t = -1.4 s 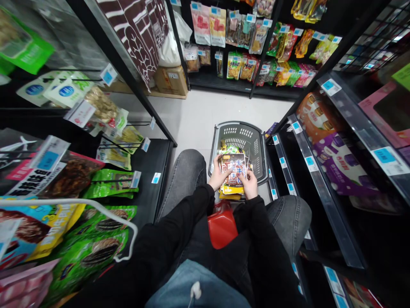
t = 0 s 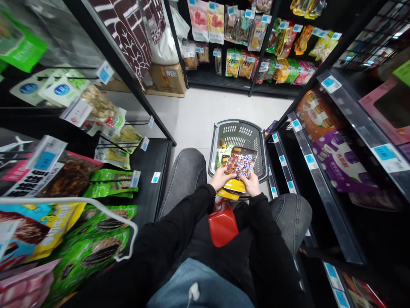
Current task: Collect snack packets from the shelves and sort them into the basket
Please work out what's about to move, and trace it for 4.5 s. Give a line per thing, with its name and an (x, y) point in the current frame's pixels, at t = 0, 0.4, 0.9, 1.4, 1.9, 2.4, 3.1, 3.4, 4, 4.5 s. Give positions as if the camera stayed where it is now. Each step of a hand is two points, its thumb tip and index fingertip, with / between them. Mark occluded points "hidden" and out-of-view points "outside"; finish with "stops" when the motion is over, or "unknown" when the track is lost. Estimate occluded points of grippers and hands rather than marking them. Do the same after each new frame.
left hand: (238, 174)/(236, 173) (237, 173)/(237, 172) (238, 174)/(236, 174) (238, 175)/(235, 175) (237, 175)/(234, 171) (237, 173)/(233, 177) (239, 176)/(237, 173) (238, 176)/(236, 175) (237, 175)/(236, 175) (229, 169)/(229, 164)
right hand: (239, 174)/(241, 166) (240, 173)/(241, 169) (240, 172)/(240, 168) (239, 174)/(238, 171) (247, 170)/(248, 169) (234, 178)/(237, 168) (246, 172)/(249, 170) (240, 178)/(244, 171) (246, 172)/(246, 169) (257, 169)/(259, 168)

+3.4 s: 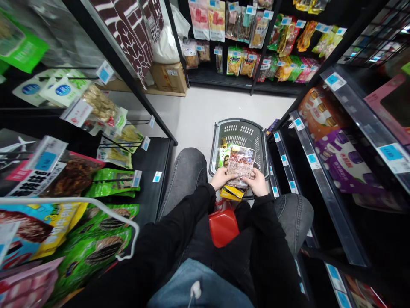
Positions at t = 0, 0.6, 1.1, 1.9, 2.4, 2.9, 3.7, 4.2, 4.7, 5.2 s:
left hand: (238, 176)/(237, 175) (238, 175)/(236, 175) (230, 169)/(229, 164) (238, 173)/(236, 168) (237, 174)/(235, 174) (237, 174)/(235, 173) (233, 171)/(233, 166) (227, 162)/(230, 160) (237, 174)/(234, 173) (237, 174)/(234, 174)
right hand: (241, 178)/(245, 171) (247, 173)/(247, 169) (259, 169)/(260, 168) (245, 167)/(248, 165) (238, 174)/(241, 169) (238, 172)/(240, 167) (244, 172)/(248, 173) (252, 165)/(253, 166) (238, 176)/(240, 170) (237, 174)/(239, 174)

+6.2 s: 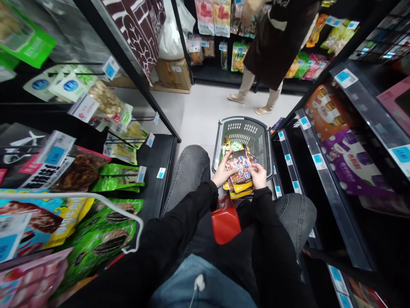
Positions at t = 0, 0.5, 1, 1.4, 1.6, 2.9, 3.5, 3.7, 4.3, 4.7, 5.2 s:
right hand: (247, 167)/(249, 166) (256, 164)/(256, 165) (243, 174)/(246, 162) (244, 176)/(248, 165) (243, 177)/(247, 164) (248, 171)/(252, 170) (242, 176)/(242, 172) (242, 176)/(241, 172) (241, 174)/(239, 171) stops

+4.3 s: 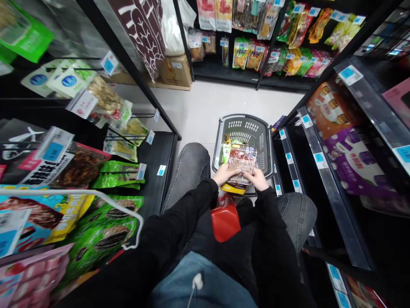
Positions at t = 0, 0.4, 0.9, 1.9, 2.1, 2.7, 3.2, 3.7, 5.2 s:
right hand: (241, 173)/(240, 169) (241, 171)/(240, 168) (243, 170)/(242, 168) (248, 169)/(248, 167) (250, 166)/(249, 163) (253, 164)/(249, 162) (243, 174)/(244, 170) (245, 173)/(244, 171) (244, 170)/(247, 163)

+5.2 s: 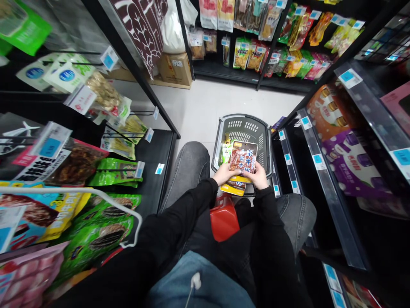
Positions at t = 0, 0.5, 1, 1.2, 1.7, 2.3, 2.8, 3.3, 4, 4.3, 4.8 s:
left hand: (242, 173)/(241, 170) (242, 171)/(239, 171) (241, 170)/(239, 171) (243, 172)/(242, 170) (243, 172)/(242, 170) (239, 166)/(237, 171) (240, 170)/(229, 151) (241, 173)/(238, 166) stops
right hand: (243, 170)/(246, 163) (242, 172)/(243, 169) (243, 171)/(242, 169) (245, 174)/(243, 172) (243, 174)/(242, 170) (256, 165)/(253, 165) (273, 166)/(272, 168) (240, 175)/(240, 170) (241, 175)/(240, 171) (240, 176)/(240, 174) (243, 171)/(240, 168)

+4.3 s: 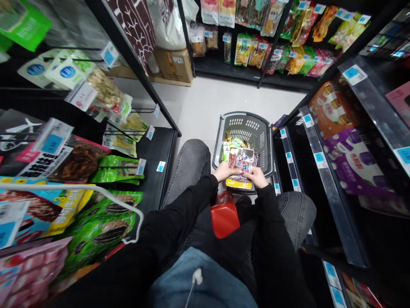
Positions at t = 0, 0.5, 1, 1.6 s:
left hand: (243, 174)/(240, 167) (243, 169)/(242, 165) (244, 169)/(243, 166) (241, 163)/(241, 165)

